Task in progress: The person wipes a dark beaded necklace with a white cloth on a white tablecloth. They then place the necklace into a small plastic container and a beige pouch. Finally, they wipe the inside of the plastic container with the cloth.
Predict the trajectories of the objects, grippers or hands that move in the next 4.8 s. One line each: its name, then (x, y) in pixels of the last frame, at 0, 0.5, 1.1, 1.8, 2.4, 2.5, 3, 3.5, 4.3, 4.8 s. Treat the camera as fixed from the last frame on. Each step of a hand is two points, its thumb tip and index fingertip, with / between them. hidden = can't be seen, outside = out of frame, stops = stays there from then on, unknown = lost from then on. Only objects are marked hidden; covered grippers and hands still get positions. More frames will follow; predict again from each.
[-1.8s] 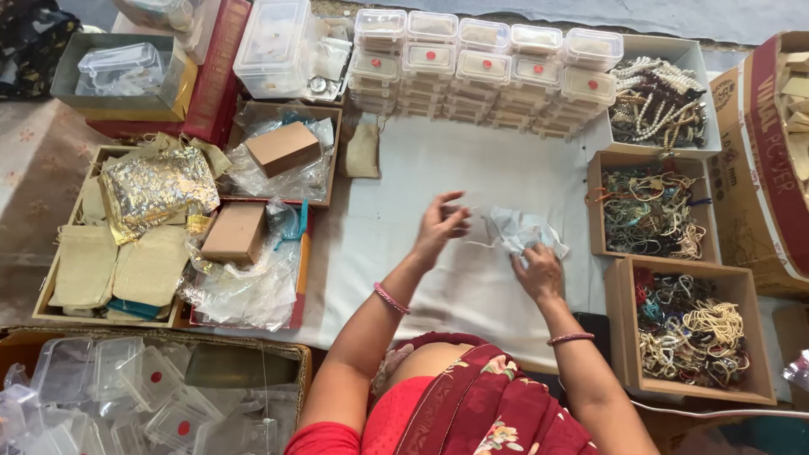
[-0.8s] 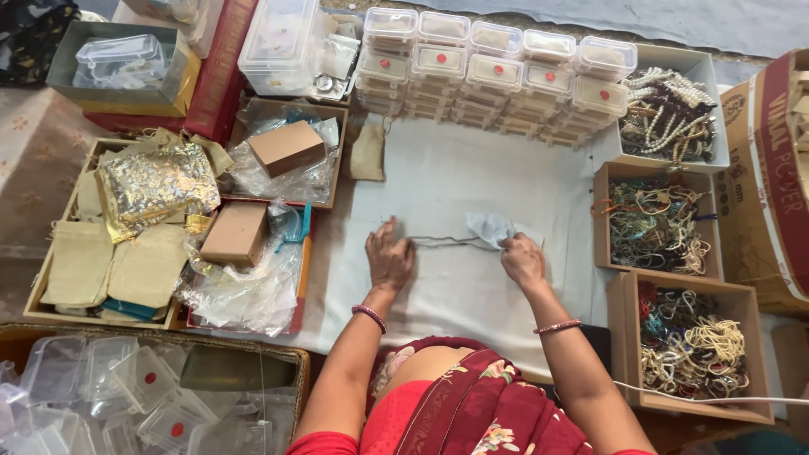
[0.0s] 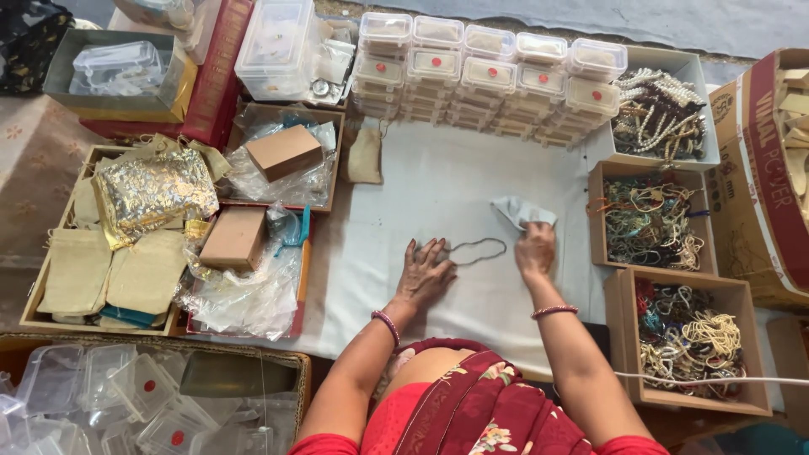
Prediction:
dark beaded necklace: (465, 253) (467, 256) (449, 244) (463, 237) (468, 234) (465, 236) (460, 238) (454, 240) (451, 237) (469, 234)
white wiping cloth: (522, 214) (483, 224) (448, 215) (416, 216) (435, 208) (424, 217) (514, 196) (459, 206) (457, 205) (433, 214)
left hand: (455, 276)/(451, 262) (450, 272)/(447, 267) (424, 254)/(418, 247) stops
right hand: (525, 233)/(523, 225) (507, 248)/(492, 238) (442, 263)/(438, 239) (429, 263)/(424, 237) (436, 247)/(439, 231) (428, 261)/(427, 238) (509, 224)/(513, 212) (465, 252)/(467, 223) (471, 243)/(466, 223) (437, 248)/(437, 228)

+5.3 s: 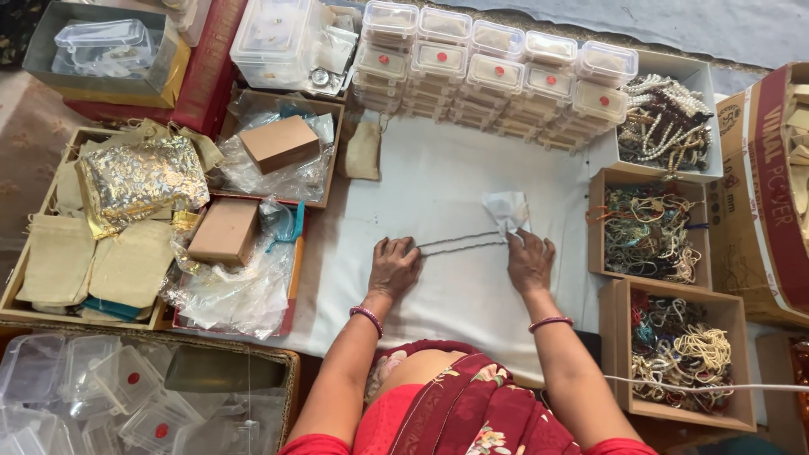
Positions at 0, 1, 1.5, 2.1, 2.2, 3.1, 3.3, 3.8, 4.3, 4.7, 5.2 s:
white wiping cloth: (507, 211) (494, 210) (483, 208) (435, 218) (457, 212) (470, 212) (512, 209) (553, 229) (553, 229) (555, 217) (432, 223)
right hand: (512, 245)/(509, 233) (496, 236)/(493, 229) (466, 252)/(473, 227) (440, 258)/(425, 241) (461, 255)/(446, 238) (470, 252)/(467, 230) (512, 248)/(512, 227) (505, 255)/(495, 245) (511, 248)/(505, 241) (539, 248)/(536, 231) (427, 274)/(428, 240)

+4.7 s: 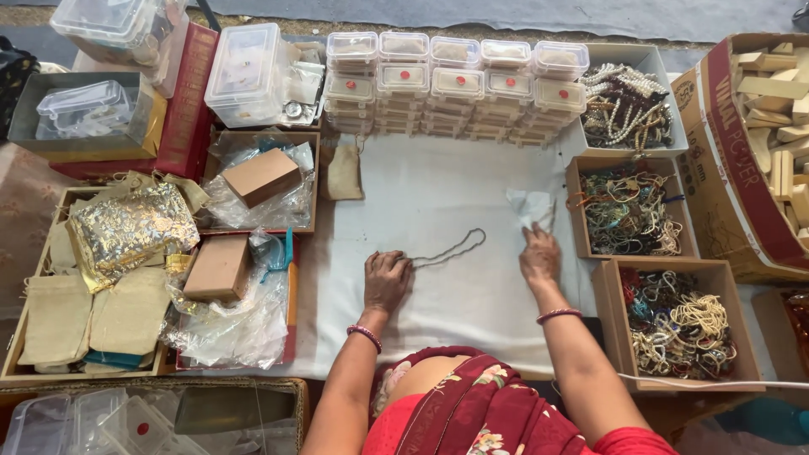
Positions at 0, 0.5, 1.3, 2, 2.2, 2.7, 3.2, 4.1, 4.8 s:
white wiping cloth: (533, 211) (414, 233) (408, 239) (407, 238) (416, 235) (463, 209) (452, 234) (461, 233) (458, 245)
right hand: (525, 243)/(519, 227) (417, 284)/(414, 250) (415, 283)/(409, 256) (429, 266)/(418, 248) (423, 282)/(422, 249) (481, 240)/(469, 223) (487, 264)/(463, 241) (498, 260)/(479, 239) (479, 270)/(463, 252)

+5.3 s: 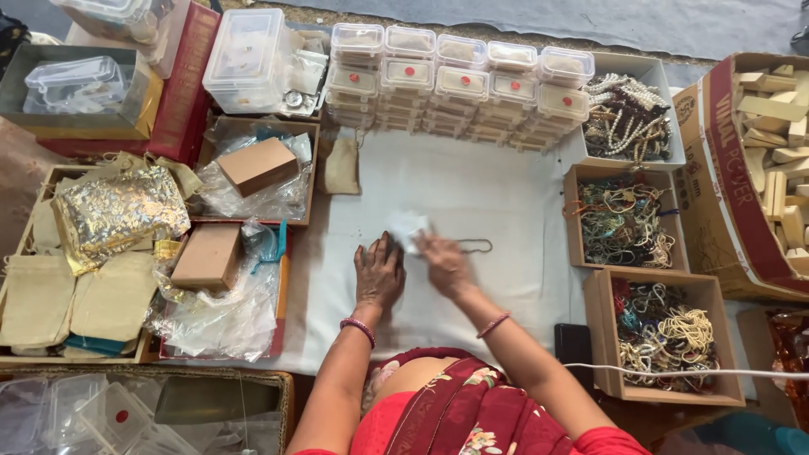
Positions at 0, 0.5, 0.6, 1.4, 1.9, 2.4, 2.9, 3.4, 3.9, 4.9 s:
dark beaded necklace: (453, 245) (441, 244) (442, 244) (443, 246) (445, 246) (444, 245) (444, 245) (440, 243) (433, 244) (443, 238)
white wiping cloth: (408, 229) (464, 228) (477, 226) (464, 225) (421, 230) (490, 226) (412, 233) (489, 223) (452, 222) (495, 213)
right hand: (435, 251)/(415, 236) (493, 260)/(478, 237) (505, 257)/(492, 236) (467, 265)/(470, 240) (437, 252)/(423, 238) (500, 258)/(486, 238) (432, 268)/(411, 248) (486, 244)/(482, 228) (439, 264)/(443, 234) (475, 254)/(487, 225)

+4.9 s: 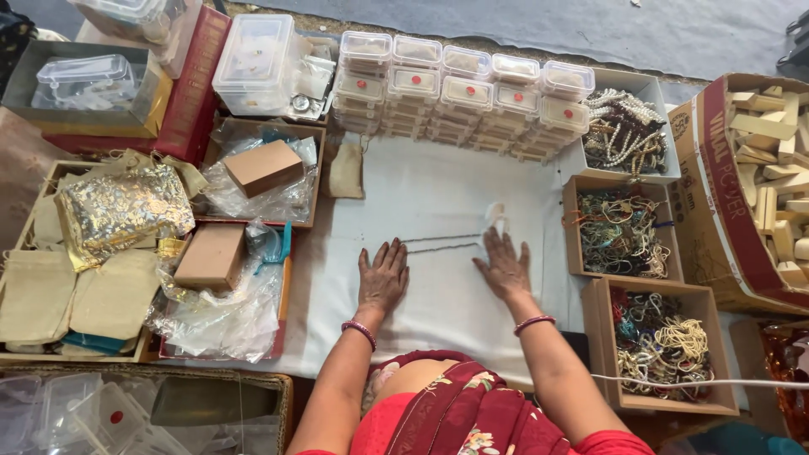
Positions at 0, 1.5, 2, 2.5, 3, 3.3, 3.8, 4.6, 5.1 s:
white wiping cloth: (496, 220) (416, 231) (486, 223) (449, 234) (429, 219) (439, 227) (438, 222) (421, 232) (477, 223)
right hand: (475, 259)/(487, 232) (436, 260)/(414, 244) (501, 258)/(483, 233) (430, 273)/(433, 243) (443, 253)/(428, 232) (431, 277)/(434, 245) (453, 251)/(437, 236) (436, 259)/(415, 237) (488, 256)/(472, 228)

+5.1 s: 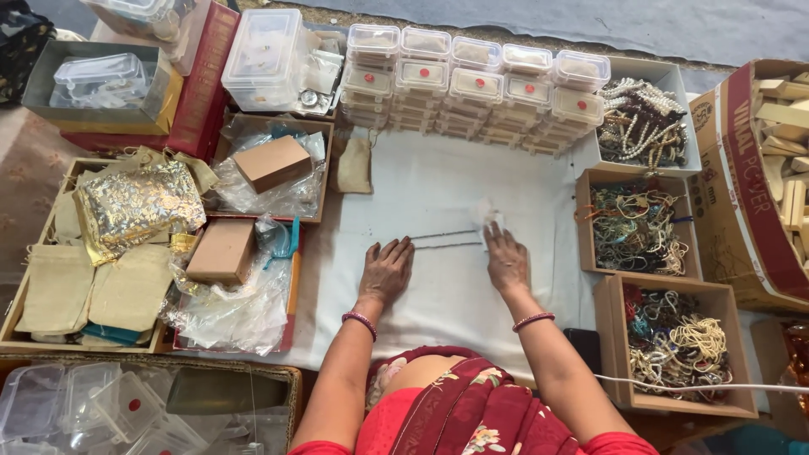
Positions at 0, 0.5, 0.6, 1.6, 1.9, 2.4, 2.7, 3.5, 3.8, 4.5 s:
dark beaded necklace: (449, 239) (452, 241) (448, 242) (454, 242) (450, 245) (450, 255) (451, 253) (448, 248) (443, 248) (454, 244)
white wiping cloth: (488, 219) (444, 227) (464, 222) (524, 231) (529, 242) (517, 227) (491, 216) (463, 217) (440, 225) (432, 226)
left hand: (407, 262)/(410, 244) (408, 264)/(411, 244) (408, 264)/(411, 244) (408, 264)/(411, 243) (409, 259)/(406, 251) (407, 245)/(404, 238) (413, 266)/(413, 249) stops
right hand: (499, 252)/(483, 225) (449, 255)/(435, 231) (477, 253)/(465, 228) (537, 258)/(528, 236) (502, 260)/(490, 247) (514, 247)/(520, 229) (496, 237)/(485, 222) (468, 240)/(461, 220) (440, 272)/(443, 243) (419, 275)/(420, 245)

